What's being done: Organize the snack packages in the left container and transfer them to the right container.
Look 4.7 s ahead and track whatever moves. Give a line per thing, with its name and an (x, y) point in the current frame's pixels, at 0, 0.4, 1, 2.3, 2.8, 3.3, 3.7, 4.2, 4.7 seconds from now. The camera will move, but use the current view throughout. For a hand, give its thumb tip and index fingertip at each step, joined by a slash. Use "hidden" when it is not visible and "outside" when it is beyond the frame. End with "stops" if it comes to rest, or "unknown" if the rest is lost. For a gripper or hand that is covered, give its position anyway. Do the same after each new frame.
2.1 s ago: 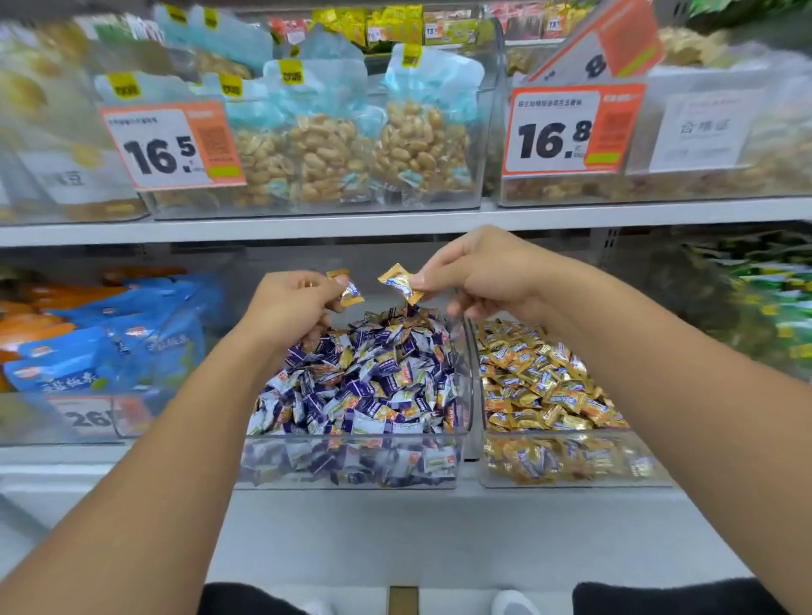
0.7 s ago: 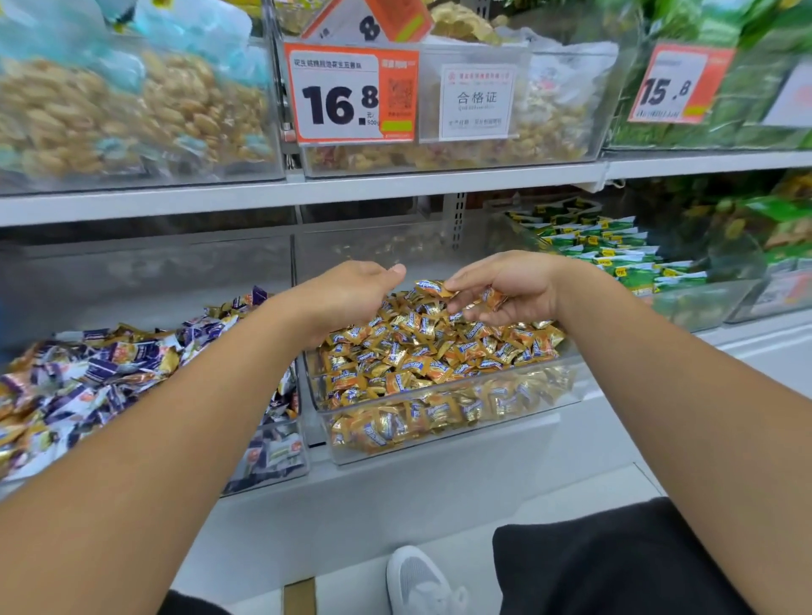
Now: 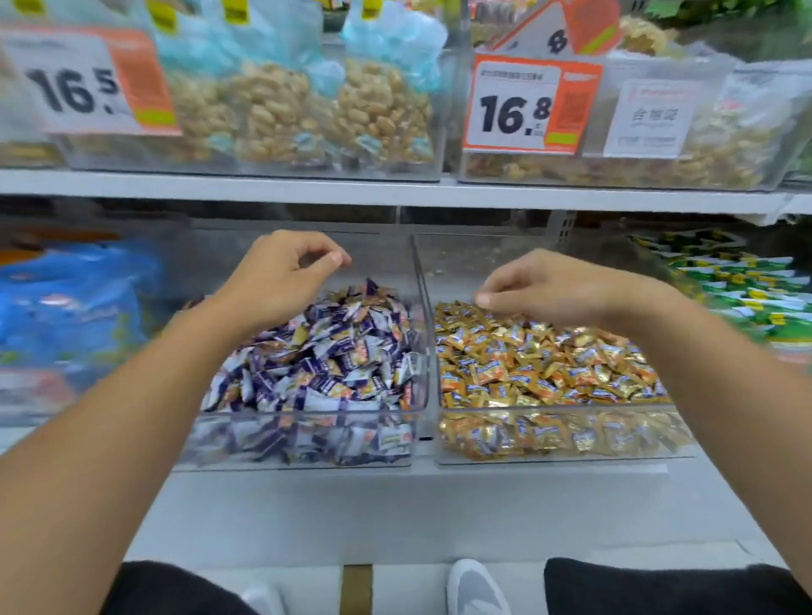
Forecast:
gold-wrapped candies: hidden hidden (256, 280) (264, 259) (276, 273) (288, 286) (278, 261) hidden hidden
gold-wrapped candies: hidden hidden hidden (203, 280) (206, 298) (201, 294) (198, 291) (193, 287) hidden
left hand: (338, 253)/(349, 267) (206, 344)/(212, 330) (221, 305)/(215, 315) (203, 260)/(228, 274) (200, 273)/(212, 275) (224, 307)/(222, 306) (215, 315)/(221, 316) (187, 278)/(193, 285) (216, 282)/(199, 303)
right hand: (469, 296)/(472, 310) (254, 334)/(245, 315) (256, 273)/(245, 282) (252, 260)/(240, 270) (293, 308)/(275, 297) (271, 282)/(282, 287) (249, 253)/(257, 268) (236, 313)/(238, 306) (235, 313)/(230, 304)

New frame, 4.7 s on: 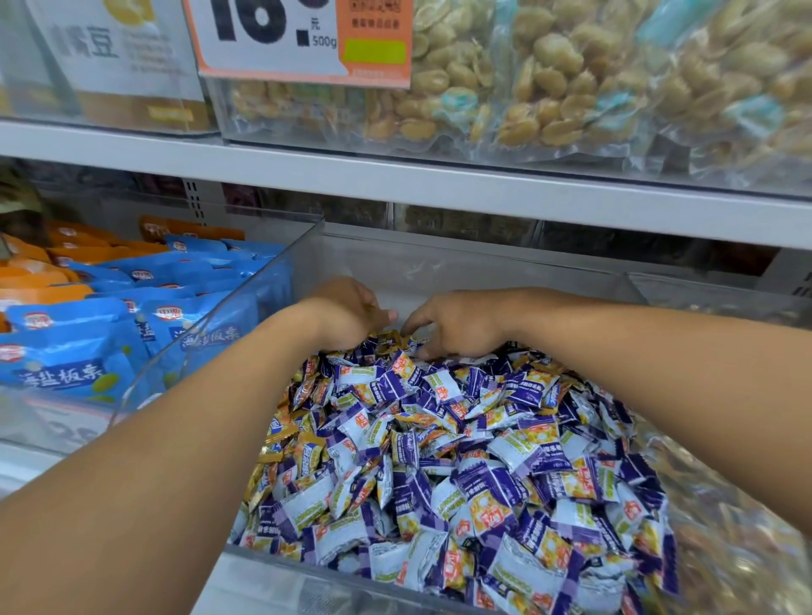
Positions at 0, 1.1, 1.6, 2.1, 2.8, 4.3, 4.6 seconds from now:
gold-wrapped candies: hidden hidden (437, 342) hidden hidden outside outside
gold-wrapped candies: hidden hidden hidden hidden (402, 313) (784, 393) outside
left hand: (398, 308)/(375, 332) (382, 340)/(374, 338) (382, 341)/(393, 343) (383, 344)/(400, 352) (401, 310)/(396, 321) (808, 355)/outside outside
right hand: (412, 350)/(402, 335) (449, 336)/(448, 344) (443, 351)/(414, 339) (464, 339)/(468, 346) (457, 348)/(461, 350) outside outside

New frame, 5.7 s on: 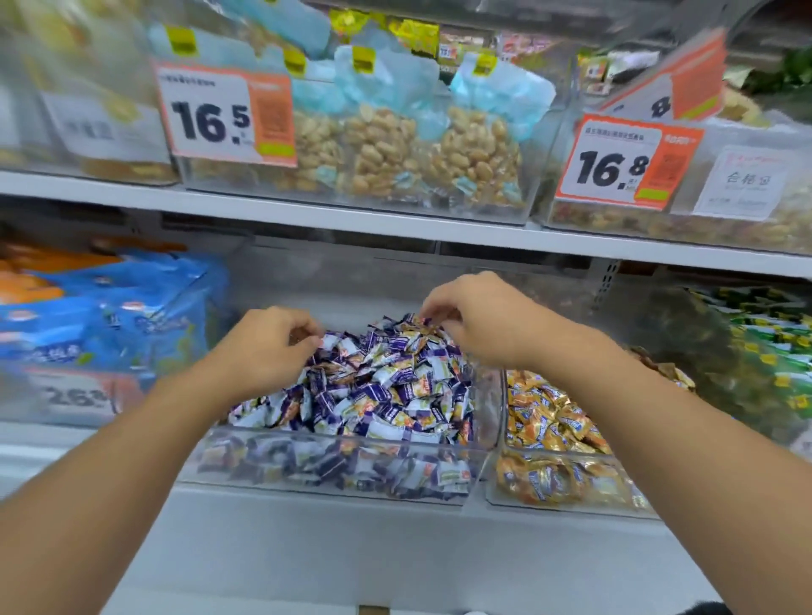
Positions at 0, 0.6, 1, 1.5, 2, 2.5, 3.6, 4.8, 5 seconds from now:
handful of purple and white snack packets: hidden (364, 361) (297, 347) (318, 369) (329, 341) (271, 338) hidden hidden hidden
left hand: (317, 336)/(324, 337) (334, 399)/(330, 328) (238, 310)/(252, 282) (284, 387)/(286, 321) (341, 382)/(332, 323) (239, 352)/(268, 320) (282, 318)/(272, 318) (330, 311)/(333, 317) (328, 280)/(352, 317)
right hand: (452, 318)/(423, 313) (340, 317)/(391, 337) (285, 275)/(311, 284) (324, 353)/(347, 370) (337, 305)/(361, 309) (273, 328)/(270, 333) (309, 299)/(294, 281) (378, 351)/(358, 333) (357, 321)/(344, 309)

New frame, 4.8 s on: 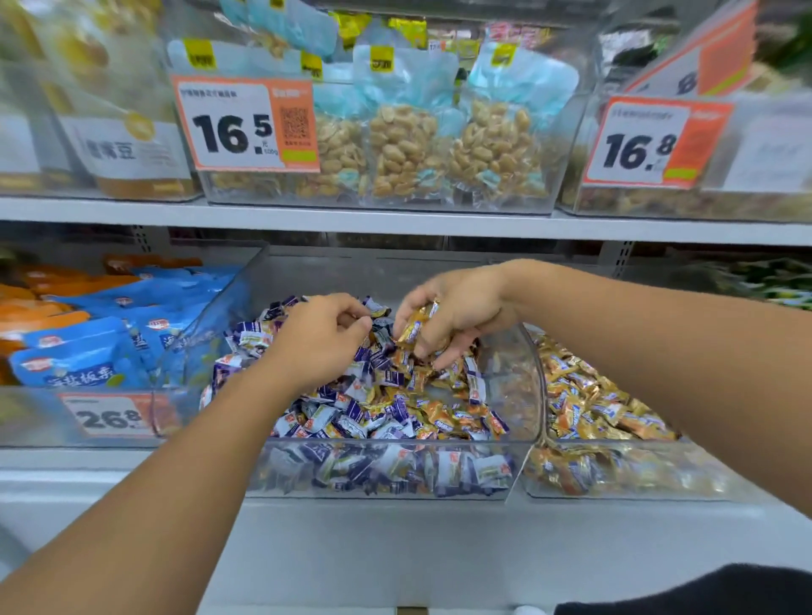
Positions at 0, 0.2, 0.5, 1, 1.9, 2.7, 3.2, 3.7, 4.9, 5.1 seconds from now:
gold-wrapped candies: (419, 326) (414, 326) (399, 299) (376, 334) (355, 327) (378, 309) (597, 295) (580, 311) (573, 361) hidden
gold-wrapped candies: hidden hidden hidden hidden (427, 365) (456, 291) (661, 315) (698, 334) (678, 334) (677, 337)
left hand: (368, 315)/(370, 321) (366, 283)/(390, 320) (345, 295)/(397, 339) (364, 312)/(404, 319) (358, 297)/(370, 316) (390, 275)/(398, 302) (611, 296)/(614, 304) (616, 296)/(620, 306) (591, 342)/(631, 303) (612, 318)/(624, 305)
right hand: (421, 353)/(398, 336) (398, 323)/(383, 313) (385, 283)/(372, 283) (393, 254)/(362, 293) (422, 392)/(405, 354) (439, 262)/(426, 281) (647, 294)/(621, 284) (679, 309)/(657, 302) (677, 308)/(652, 297) (674, 305)/(653, 297)

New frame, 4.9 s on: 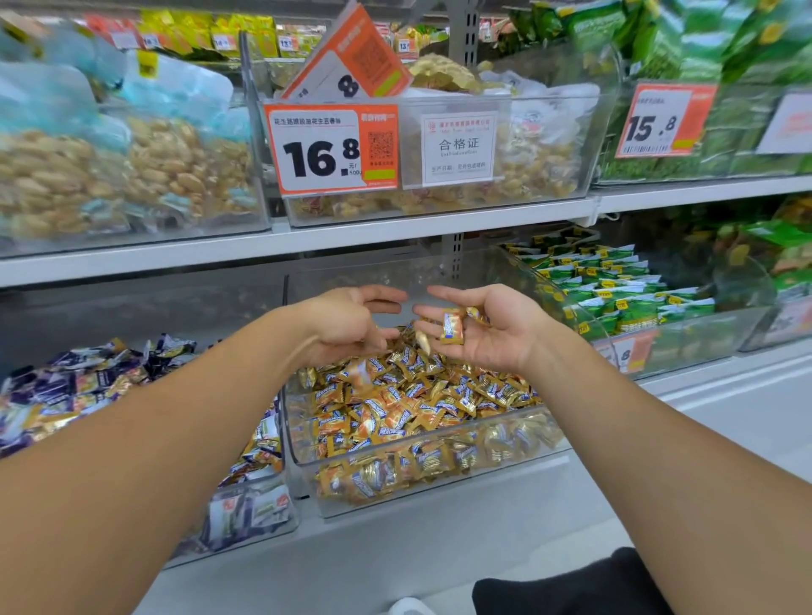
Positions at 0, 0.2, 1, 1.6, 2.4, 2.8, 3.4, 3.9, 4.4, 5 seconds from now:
gold-wrapped candies: hidden hidden hidden hidden hidden (50, 423) (2, 387) (72, 402) (65, 395) hidden
gold-wrapped candies: hidden hidden hidden hidden hidden hidden (129, 389) (153, 437) (140, 416) hidden
left hand: (377, 350)/(412, 304) (389, 323)/(402, 308) (182, 481)/(203, 425) (200, 462)/(206, 443) (23, 391)/(40, 388) (63, 442)/(72, 399) (19, 396)/(31, 387) (99, 415)/(73, 409) (52, 391)/(85, 402) (63, 398)/(61, 401)
right hand: (442, 304)/(427, 295) (440, 302)/(428, 296) (249, 400)/(248, 388) (183, 402)/(226, 415) (94, 310)/(79, 361) (140, 396)/(116, 387) (102, 377)/(99, 391) (119, 512)/(168, 474) (122, 411)/(141, 415) (150, 425)/(183, 414)

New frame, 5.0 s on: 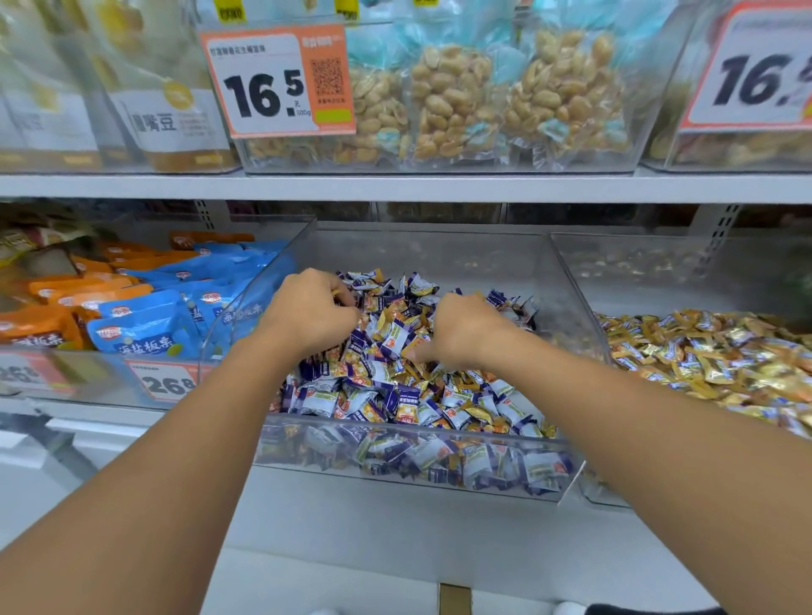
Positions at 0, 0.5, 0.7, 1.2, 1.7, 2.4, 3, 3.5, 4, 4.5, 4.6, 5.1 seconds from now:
gold-wrapped candies: hidden hidden hidden (348, 279) (336, 288) (401, 292) (648, 279) hidden hidden hidden hidden hidden
gold-wrapped candies: hidden hidden hidden (445, 300) (475, 293) (529, 280) (762, 312) (784, 339) (759, 334) hidden hidden hidden
left hand: (355, 308)/(353, 311) (374, 311)/(378, 313) (403, 324)/(389, 301) (341, 267)/(341, 276) (341, 277)/(361, 267) (414, 276)/(443, 289) (689, 255)/(684, 272) (670, 290)/(694, 274) (620, 245)/(655, 250) (477, 414)/(481, 385) (454, 407)/(470, 385) (481, 414)/(475, 386)
right hand: (415, 351)/(454, 350) (435, 328)/(440, 341) (415, 363)/(448, 356) (430, 294)/(431, 306) (415, 302)/(424, 307) (505, 273)/(512, 285) (740, 302)/(734, 318) (772, 284)/(730, 313) (801, 261)/(705, 298) (537, 354)/(524, 353) (517, 376)/(538, 376) (538, 426)/(521, 395)

